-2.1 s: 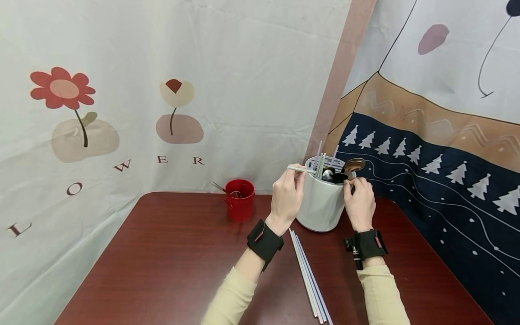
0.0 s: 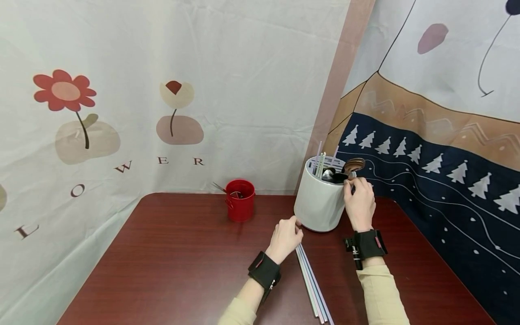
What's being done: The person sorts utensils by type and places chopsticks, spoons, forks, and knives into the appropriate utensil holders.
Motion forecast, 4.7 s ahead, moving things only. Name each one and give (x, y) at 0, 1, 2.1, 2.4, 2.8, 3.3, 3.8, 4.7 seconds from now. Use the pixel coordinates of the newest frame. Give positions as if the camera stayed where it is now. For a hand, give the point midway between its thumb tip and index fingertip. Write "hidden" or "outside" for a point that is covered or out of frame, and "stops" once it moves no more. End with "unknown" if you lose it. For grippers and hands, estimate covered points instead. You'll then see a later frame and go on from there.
pale green chopstick: (305, 274) (305, 274) (301, 271) (299, 270) (297, 262) (297, 234) (300, 189) (309, 163)
left hand: (302, 229) (298, 262) (301, 257) (300, 257) (297, 249) (297, 232) (302, 193) (312, 165)

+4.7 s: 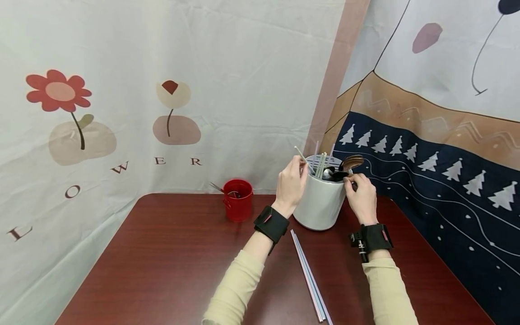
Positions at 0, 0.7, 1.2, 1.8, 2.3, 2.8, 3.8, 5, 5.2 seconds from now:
pink chopstick: (306, 274) (306, 274) (306, 274) (306, 274) (306, 274) (307, 276) (299, 268) (306, 172) (310, 168)
left hand: (309, 164) (318, 166) (311, 195) (301, 247) (303, 268) (306, 269) (305, 261) (313, 174) (315, 168)

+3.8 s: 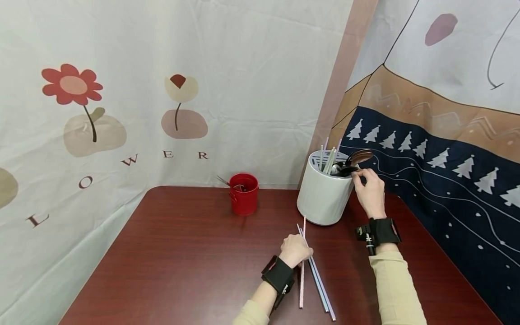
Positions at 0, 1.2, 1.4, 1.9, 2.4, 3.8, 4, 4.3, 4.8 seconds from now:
pink chopstick: (303, 262) (311, 167) (315, 163) (321, 153) (319, 151) (321, 155) stops
left hand: (309, 255) (319, 169) (321, 163) (324, 156) (322, 162) (313, 264) (313, 265) (314, 264) (312, 260)

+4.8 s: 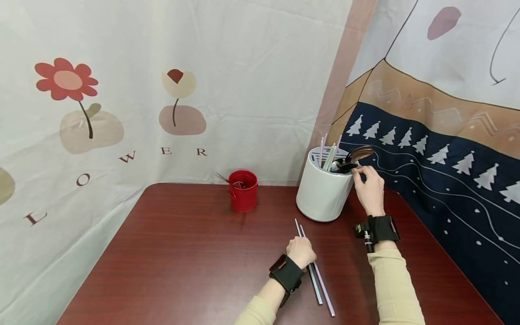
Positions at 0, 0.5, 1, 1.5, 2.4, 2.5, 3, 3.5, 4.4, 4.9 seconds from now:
light blue chopstick: (309, 261) (306, 257) (311, 233) (318, 181) (321, 156) (321, 155) (320, 153) (325, 151) hidden hidden
left hand: (312, 257) (310, 254) (312, 236) (321, 189) (324, 160) (324, 158) (324, 157) (319, 169) (312, 243) (314, 253)

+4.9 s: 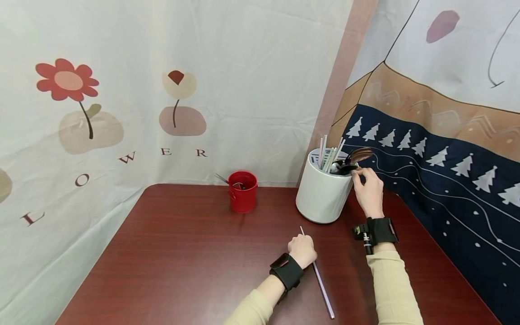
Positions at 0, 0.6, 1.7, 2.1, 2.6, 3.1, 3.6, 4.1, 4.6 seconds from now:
lavender chopstick: (317, 271) (314, 267) (313, 242) (317, 217) (319, 179) (317, 158) (319, 150) (320, 153) (324, 151)
left hand: (314, 254) (312, 252) (315, 232) (316, 210) (320, 176) (320, 159) (322, 154) (324, 156) (330, 162)

